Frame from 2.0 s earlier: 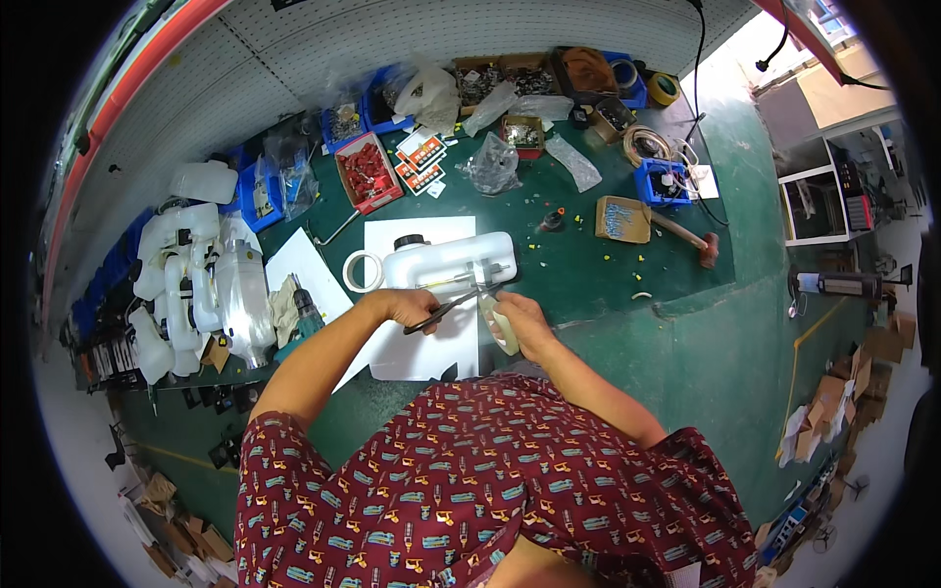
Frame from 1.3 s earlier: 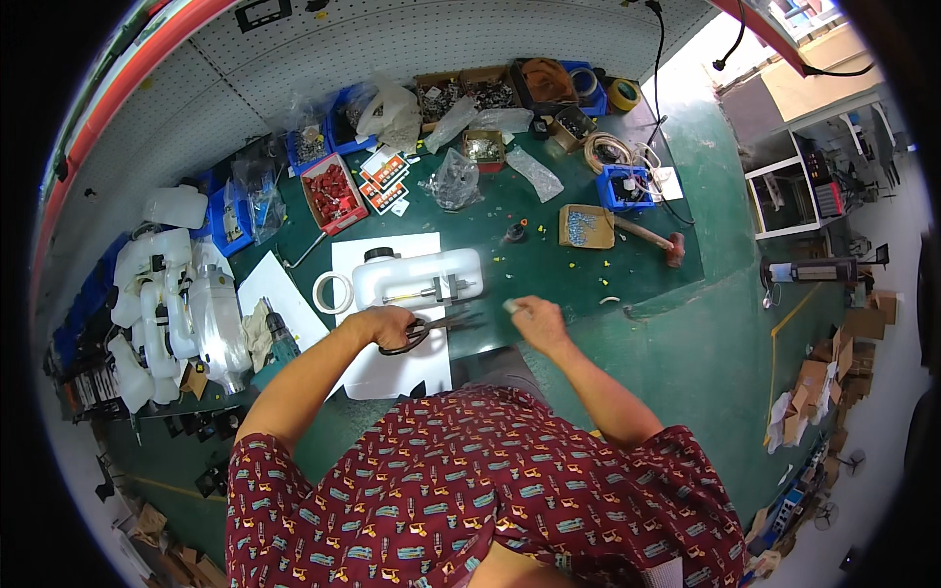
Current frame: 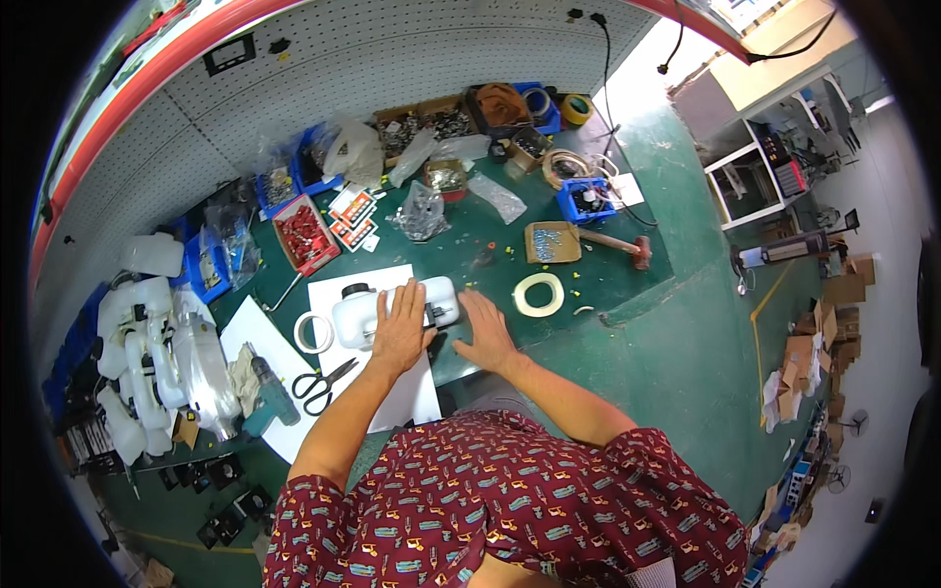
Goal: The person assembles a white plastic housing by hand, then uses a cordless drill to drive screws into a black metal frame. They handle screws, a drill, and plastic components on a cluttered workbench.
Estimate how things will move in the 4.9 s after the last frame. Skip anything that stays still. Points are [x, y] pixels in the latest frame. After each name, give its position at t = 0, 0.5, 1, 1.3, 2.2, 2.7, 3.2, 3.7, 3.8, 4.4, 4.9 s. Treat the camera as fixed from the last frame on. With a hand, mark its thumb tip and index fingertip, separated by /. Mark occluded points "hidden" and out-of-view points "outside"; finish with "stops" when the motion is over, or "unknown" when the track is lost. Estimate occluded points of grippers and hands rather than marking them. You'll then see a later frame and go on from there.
translucent flexible tube: [606, 168] [606, 168] [606, 168] [606, 168] [606, 168] [603, 169] [610, 174] [610, 216] [617, 239] [589, 230] [558, 262]
small dark bottle: [482, 256] [482, 256] [482, 256] [482, 256] [482, 256] [482, 256] [482, 256] [482, 256] [482, 256] [469, 263] [506, 266]
left hand: [434, 331]/[421, 285] [430, 332]/[420, 275] [421, 340]/[406, 285] [421, 339]/[403, 282] [416, 337]/[396, 285] [415, 340]/[393, 288] [423, 336]/[400, 285] [476, 291]/[452, 250] [486, 283]/[464, 246] [477, 268]/[464, 263] [517, 275]/[504, 261]
right hand: [460, 343]/[466, 294] [498, 346]/[499, 329] [443, 320]/[440, 317] [441, 320]/[435, 308] [598, 252]/[595, 251] [585, 181]/[587, 181] [608, 157]/[607, 161] [655, 165]/[651, 161] [649, 183]/[644, 181] [621, 200]/[620, 207] [578, 227]/[572, 227]

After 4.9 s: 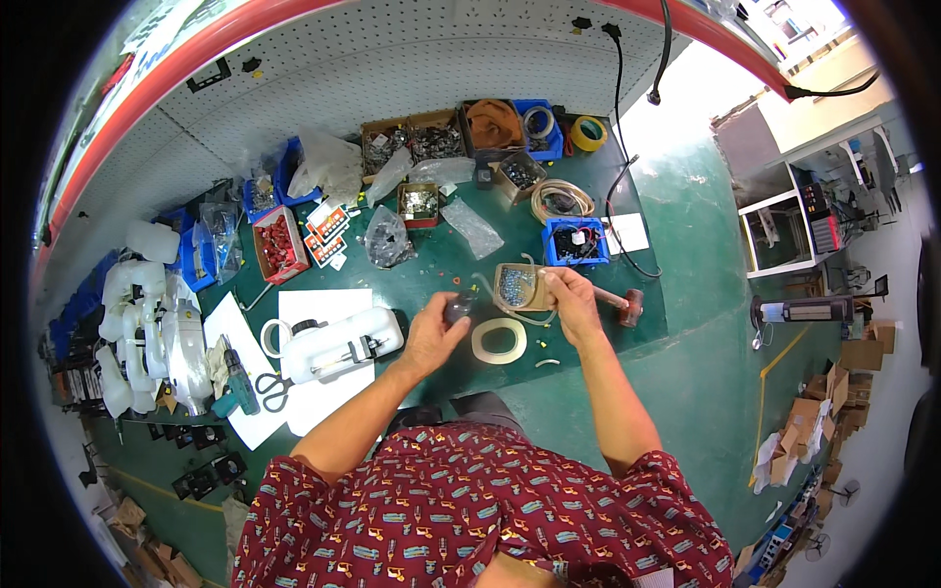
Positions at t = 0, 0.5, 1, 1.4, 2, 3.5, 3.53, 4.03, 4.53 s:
translucent flexible tube: [515, 313] [514, 319] [515, 319] [511, 327] [500, 348] [428, 393] [425, 393] [408, 382] [408, 378]
small dark bottle: [457, 309] [475, 298] [474, 296] [467, 291] [466, 290] [440, 287] stops
left hand: [467, 320]/[459, 302] [476, 314]/[476, 284] [473, 311]/[475, 282] [459, 308]/[467, 277] [452, 306]/[461, 275] [364, 326]/[351, 300] [368, 327]/[354, 301] [370, 327]/[363, 305] [372, 328]/[364, 306]
right hand: [548, 276]/[541, 275] [518, 284]/[509, 280] [518, 283]/[508, 278] [512, 285]/[503, 283] [507, 287]/[498, 287] [418, 339]/[417, 340] [411, 341]/[410, 342] [402, 341]/[398, 337] [404, 338]/[401, 334]

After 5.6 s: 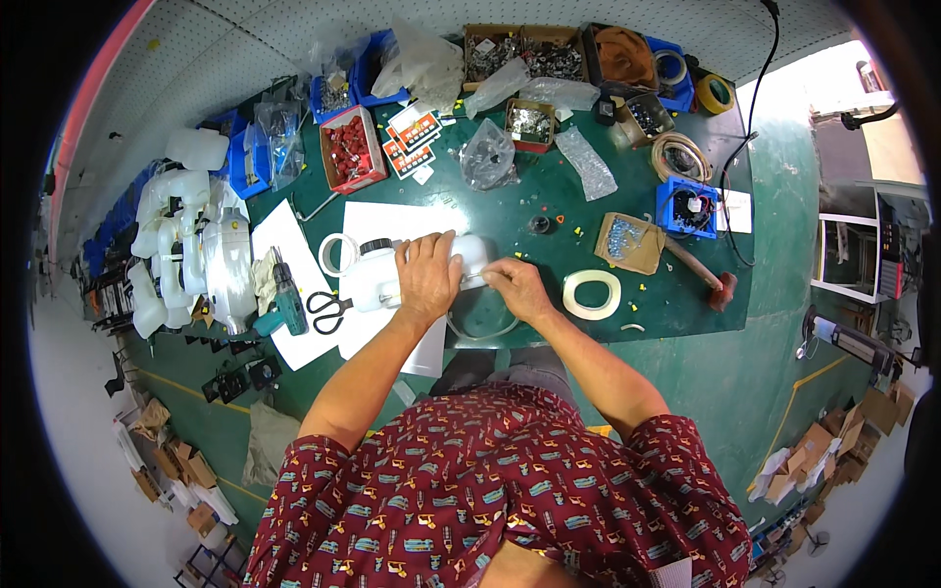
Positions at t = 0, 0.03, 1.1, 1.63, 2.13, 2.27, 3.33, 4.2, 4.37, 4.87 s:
white plastic tank with black cap: [416, 270] [416, 271] [417, 271] [417, 271] [416, 271] [417, 270] [426, 267] [429, 260] [416, 270] [275, 281]
translucent flexible tube: [493, 335] [492, 336] [488, 325] [495, 341] [494, 333] [494, 332] [519, 299] [528, 285] [524, 286] [278, 197]
left hand: [455, 258]/[450, 232] [456, 258]/[450, 232] [452, 254]/[448, 231] [456, 254]/[452, 236] [457, 258]/[451, 237] [457, 257]/[452, 236] [421, 225]/[400, 193] [413, 267]/[410, 236] [403, 281]/[391, 251] [287, 299]/[293, 288]
right hand: [488, 276]/[485, 273] [488, 277]/[485, 274] [487, 278]/[483, 270] [488, 279]/[488, 277] [486, 280]/[487, 278] [485, 279]/[487, 278] [558, 317]/[563, 306] [577, 348]/[577, 350] [569, 336]/[568, 334] [564, 303]/[565, 302]

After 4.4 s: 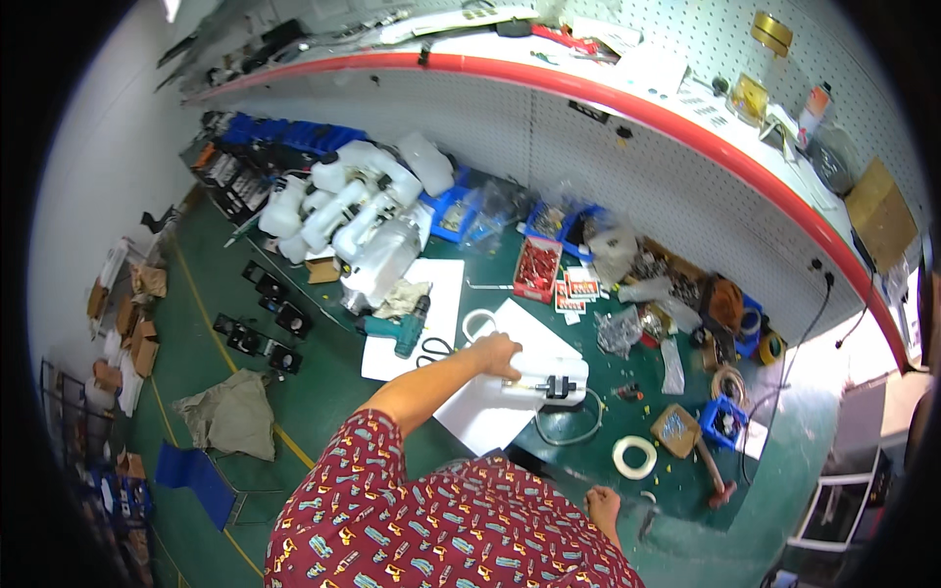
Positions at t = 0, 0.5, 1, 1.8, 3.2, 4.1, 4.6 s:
white plastic tank with black cap: [535, 373] [440, 305] [407, 182] [384, 180] stops
translucent flexible tube: [588, 432] [478, 256] hidden hidden hidden hidden hidden
cardboard box of blue screws: [676, 431] [676, 431] [676, 431] [676, 431] [761, 368] [769, 364] [769, 364]
blue bin of black parts: [723, 422] [723, 422] [723, 422] [723, 422] [723, 422] [724, 418] [741, 402]
left hand: [513, 377]/[513, 353] [426, 324]/[429, 322] [395, 201]/[396, 192] [478, 401]/[481, 400] [484, 471]/[483, 469] [606, 411]/[598, 381] [604, 406]/[603, 384]
right hand: [590, 491]/[589, 490] [600, 464]/[600, 465] [571, 506]/[567, 514] [654, 463]/[661, 471] [759, 387]/[753, 392] [706, 428]/[698, 428] [719, 423]/[715, 422]

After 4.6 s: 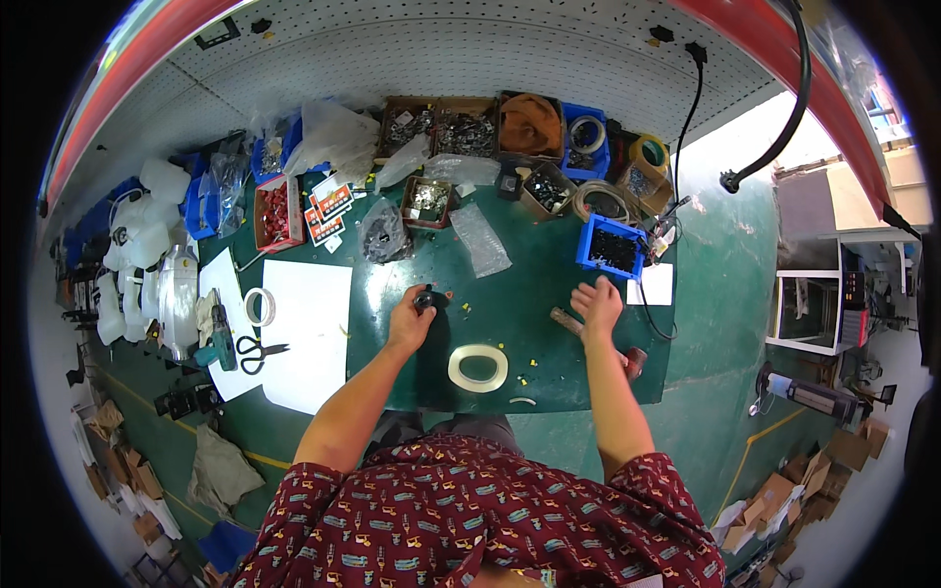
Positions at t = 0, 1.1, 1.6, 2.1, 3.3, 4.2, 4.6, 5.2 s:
cream tape roll: [476, 367] [476, 367] [476, 367] [475, 369] [517, 265] stops
small dark bottle: [428, 300] [279, 223] hidden hidden hidden hidden hidden hidden
flat bubble wrap bag: [479, 240] [509, 299] [525, 320] [487, 337] [551, 262] [338, 296] [457, 378] [542, 347]
left hand: [432, 311]/[422, 286] [368, 233]/[354, 220] unknown
right hand: [594, 278]/[591, 276] [514, 308]/[521, 301] [526, 331]/[534, 328] [489, 359]/[503, 341] [544, 267]/[561, 266] [360, 306]/[361, 301] [485, 383]/[485, 375] [557, 362]/[559, 355]

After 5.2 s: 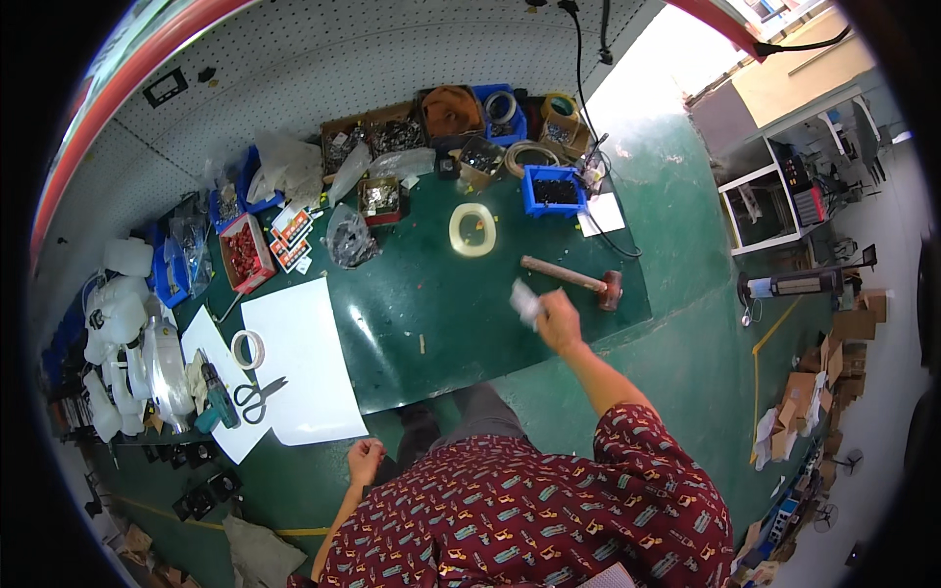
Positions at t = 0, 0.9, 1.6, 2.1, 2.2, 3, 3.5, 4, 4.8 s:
black scissors: [259, 397] [259, 397] [259, 397] [259, 397] [259, 397] [257, 398] [246, 380] stops
flat bubble wrap bag: [525, 303] [537, 354] [549, 228] [538, 158] stops
wooden-handled hammer: [581, 279] [537, 328] [526, 329] stops
large white paper sheet: [301, 363] [301, 363] [301, 363] [301, 363] [301, 363] [344, 373] [374, 375] [367, 373] [378, 362]
left hand: [377, 440]/[378, 443] [429, 354]/[420, 348] [392, 394]/[391, 390] [402, 486]/[402, 489] [394, 471]/[393, 471] [286, 379]/[283, 360] [338, 386]/[317, 358] [387, 387]/[361, 355] [381, 413]/[384, 416]
right hand: [544, 311]/[543, 304] [554, 338]/[545, 327] [559, 247]/[561, 234] [388, 379]/[389, 371] [373, 398]/[379, 397] [421, 378]/[427, 378] [448, 326]/[445, 323] [436, 283]/[427, 272] [345, 201]/[347, 201]

